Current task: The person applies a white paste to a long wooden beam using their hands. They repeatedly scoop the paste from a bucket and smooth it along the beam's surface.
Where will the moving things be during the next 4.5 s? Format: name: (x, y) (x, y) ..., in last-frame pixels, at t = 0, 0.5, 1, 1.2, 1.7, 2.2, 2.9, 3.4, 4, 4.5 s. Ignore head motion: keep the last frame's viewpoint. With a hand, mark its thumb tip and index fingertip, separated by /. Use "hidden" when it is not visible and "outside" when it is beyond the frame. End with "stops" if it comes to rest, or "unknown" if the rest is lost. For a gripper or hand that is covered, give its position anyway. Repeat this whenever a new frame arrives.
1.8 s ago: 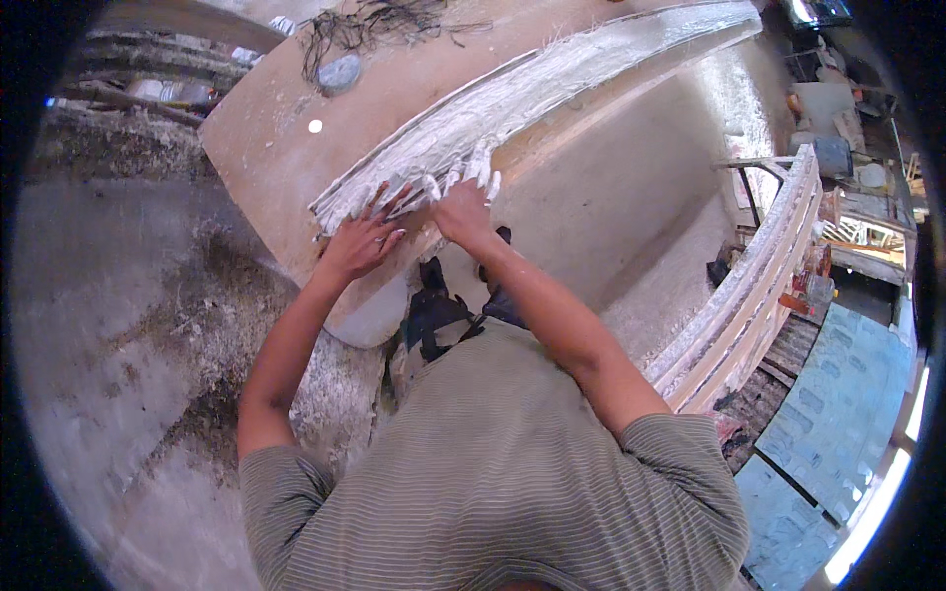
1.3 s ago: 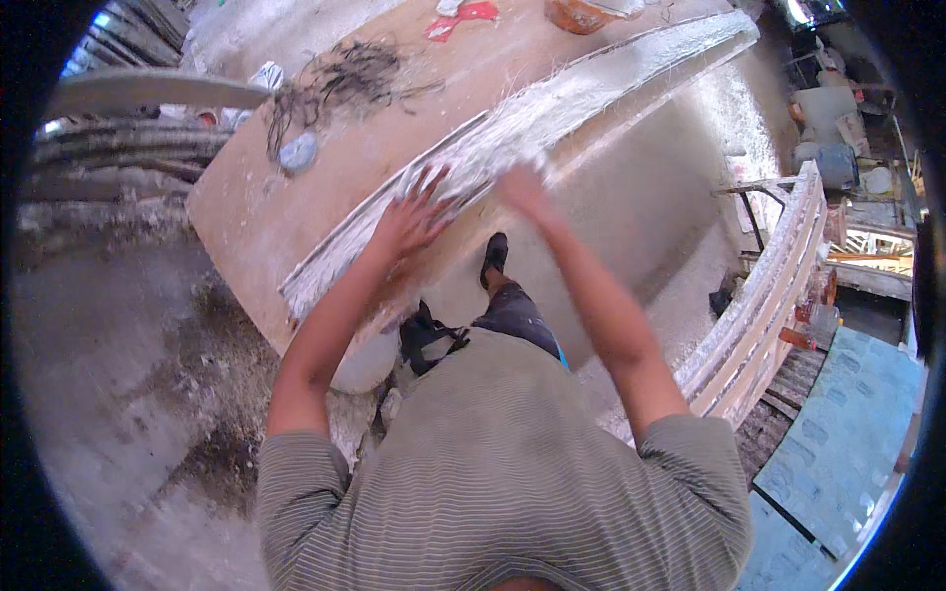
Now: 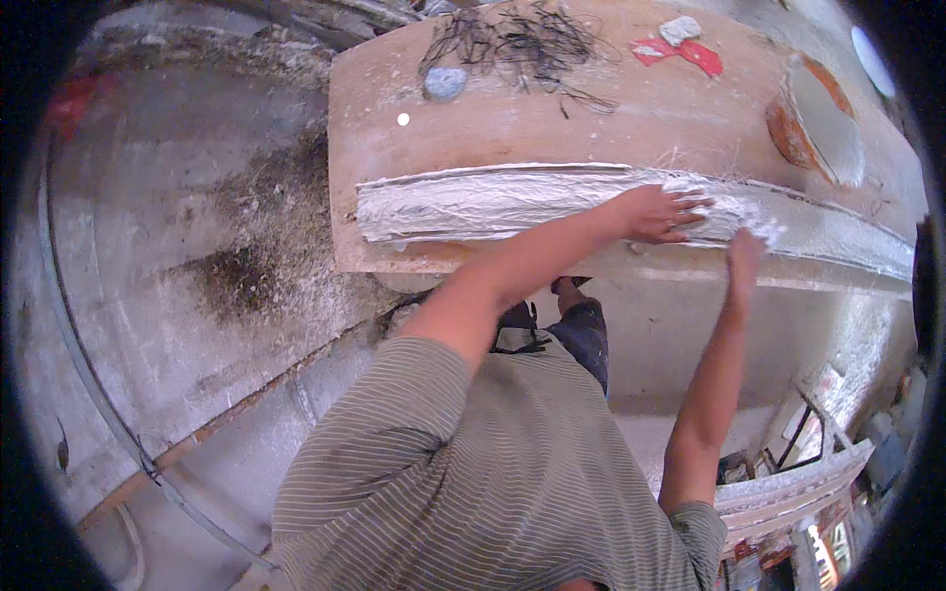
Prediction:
left hand: (686, 241)/(704, 217) (392, 252)/(406, 222) (369, 255)/(385, 240) (392, 254)/(410, 241) (442, 238)/(461, 214) unknown
right hand: (734, 228)/(739, 236) (405, 260)/(437, 246) (394, 251)/(419, 227) (440, 249)/(469, 232) (498, 245)/(518, 225) (425, 228)/(460, 230) (575, 174)/(592, 185) (694, 201)/(716, 194) (741, 215)/(746, 223) (582, 195)/(618, 194)

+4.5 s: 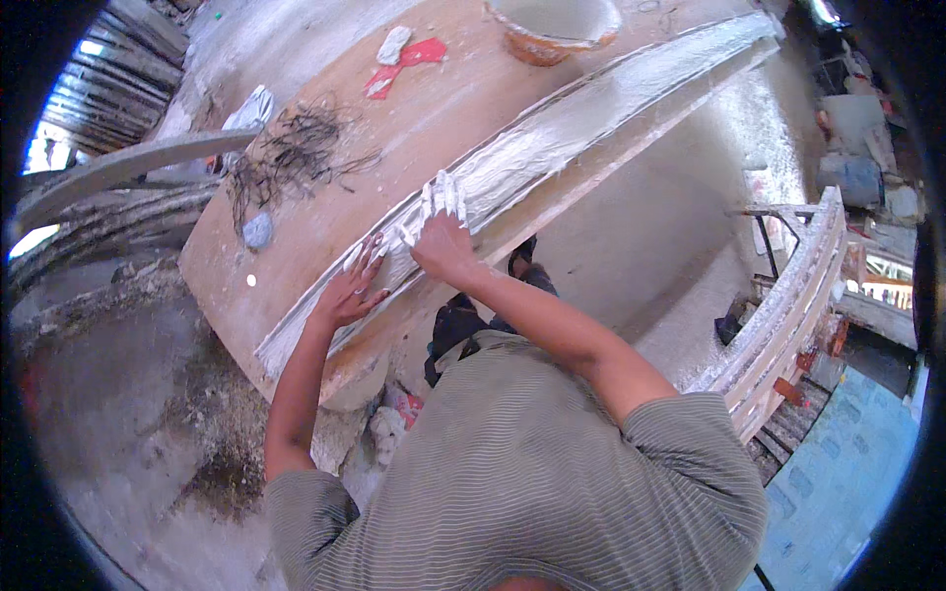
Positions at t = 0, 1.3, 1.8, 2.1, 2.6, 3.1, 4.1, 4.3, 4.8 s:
left hand: (386, 292)/(382, 254) (605, 133)/(608, 105) (409, 294)/(408, 276) (488, 221)/(493, 202) (545, 181)/(544, 163) (639, 104)/(635, 91) (690, 85)/(684, 75) (691, 87)/(684, 78) (731, 57)/(724, 48)
right hand: (402, 233)/(434, 207) (622, 115)/(626, 110) (477, 236)/(502, 193) (537, 168)/(549, 164) (563, 150)/(582, 140) (671, 78)/(667, 78) (698, 74)/(703, 69) (692, 70)/(707, 64) (738, 50)/(734, 50)

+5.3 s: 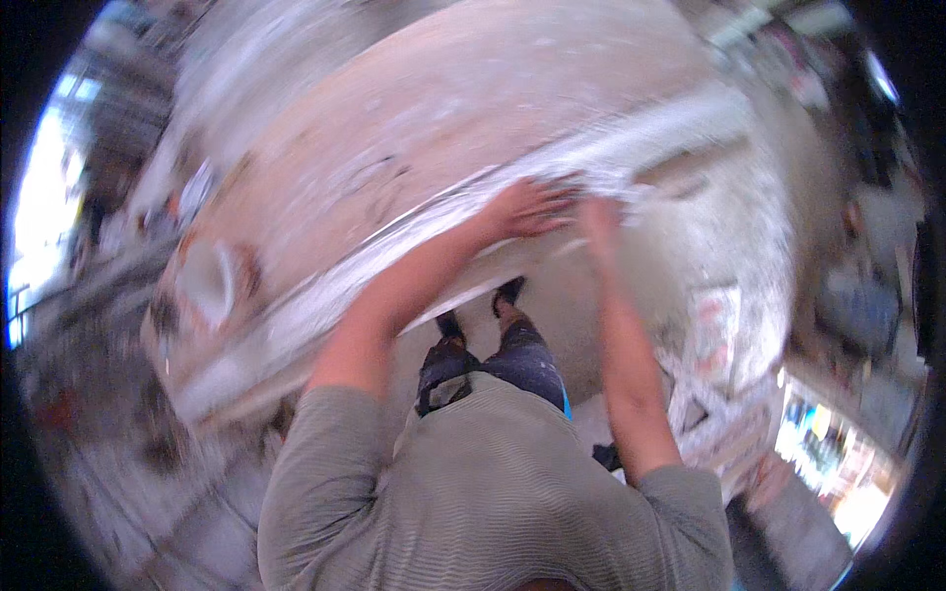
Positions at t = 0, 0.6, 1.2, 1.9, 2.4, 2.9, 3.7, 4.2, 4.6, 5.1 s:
left hand: (571, 226)/(580, 197) (384, 300)/(391, 270) (271, 359)/(271, 330) (420, 265)/(427, 223) (388, 303)/(398, 272) (283, 355)/(283, 328) (435, 252)/(441, 215) (597, 161)/(609, 136) (466, 250)/(474, 213) (475, 254)/(481, 231)
right hand: (589, 205)/(594, 202) (418, 254)/(448, 237) (323, 278)/(355, 254) (467, 218)/(480, 216) (442, 191)/(462, 183) (432, 234)/(441, 223) (507, 178)/(541, 171) (614, 130)/(625, 130) (504, 206)/(527, 189) (569, 166)/(588, 153)

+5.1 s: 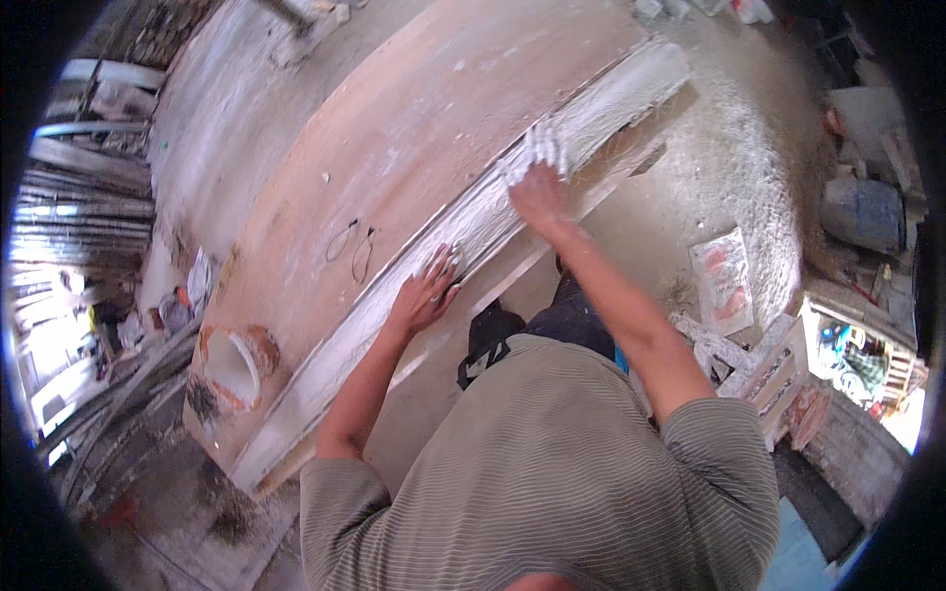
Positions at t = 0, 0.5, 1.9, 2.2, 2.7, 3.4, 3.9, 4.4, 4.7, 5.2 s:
left hand: (452, 288)/(452, 266) (432, 271)/(433, 264) (499, 228)/(483, 195) (587, 146)/(572, 113) (637, 119)/(632, 94) (493, 240)/(482, 207) (606, 130)/(593, 100) (688, 58)/(680, 40) (664, 54)/(654, 48) (609, 127)/(594, 116)
right hand: (512, 180)/(527, 160) (464, 268)/(462, 236) (516, 162)/(540, 127) (585, 88)/(610, 71) (646, 70)/(657, 72) (505, 181)/(526, 169) (655, 61)/(659, 57) (693, 54)/(681, 51) (682, 91)/(673, 78) (572, 72)/(565, 66)

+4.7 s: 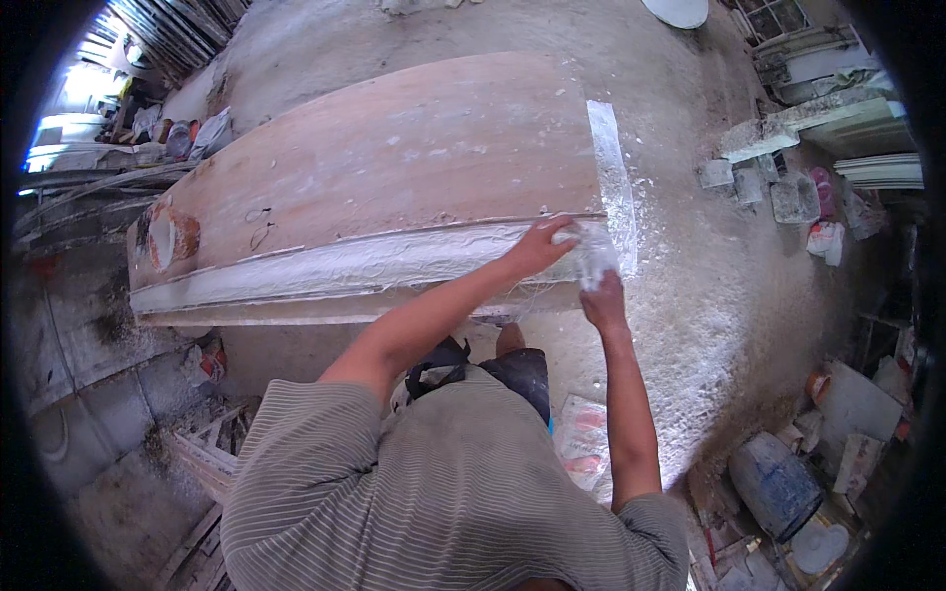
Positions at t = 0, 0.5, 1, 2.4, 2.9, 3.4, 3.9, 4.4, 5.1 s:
left hand: (580, 244)/(579, 230) (438, 277)/(436, 260) (340, 277)/(328, 250) (298, 299)/(310, 289) (309, 300)/(324, 291) (354, 300)/(372, 285) (291, 306)/(305, 288) (329, 299)/(346, 286) (361, 299)/(377, 285)
right hand: (589, 286)/(596, 267) (473, 204)/(476, 194) (428, 207)/(432, 202) (309, 304)/(336, 280) (354, 290)/(379, 280) (377, 285)/(409, 281) (313, 293)/(352, 282) (372, 302)/(396, 299) (430, 282)/(454, 279)

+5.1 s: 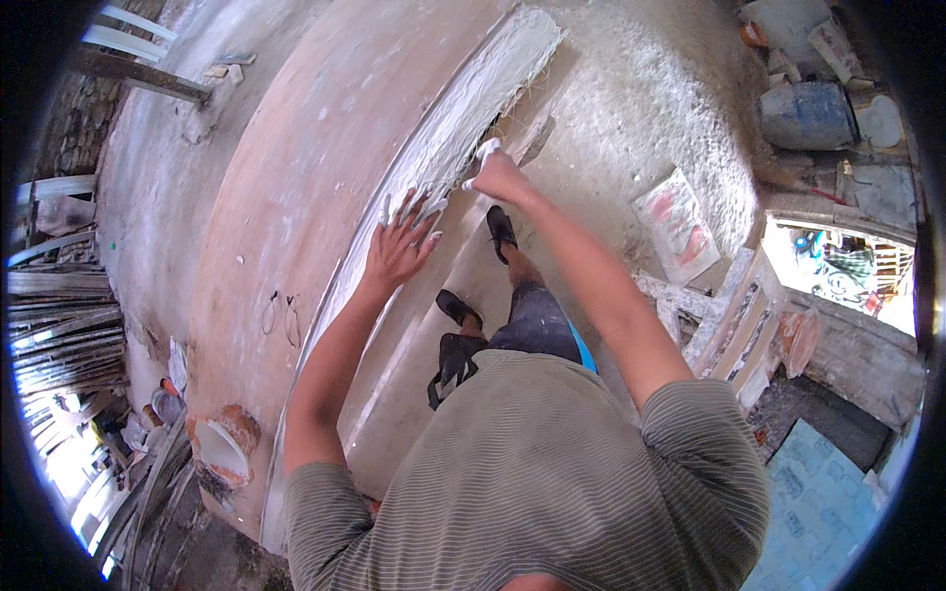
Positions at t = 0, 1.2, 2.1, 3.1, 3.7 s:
left hand: (437, 235)/(435, 213) (465, 150)/(463, 127) (479, 173)/(478, 151) (522, 83)/(520, 70) (525, 87)/(522, 76)
right hand: (469, 171)/(481, 151) (518, 51)/(516, 35) (486, 77)/(490, 68) (532, 80)/(535, 72) (537, 71)/(549, 67)

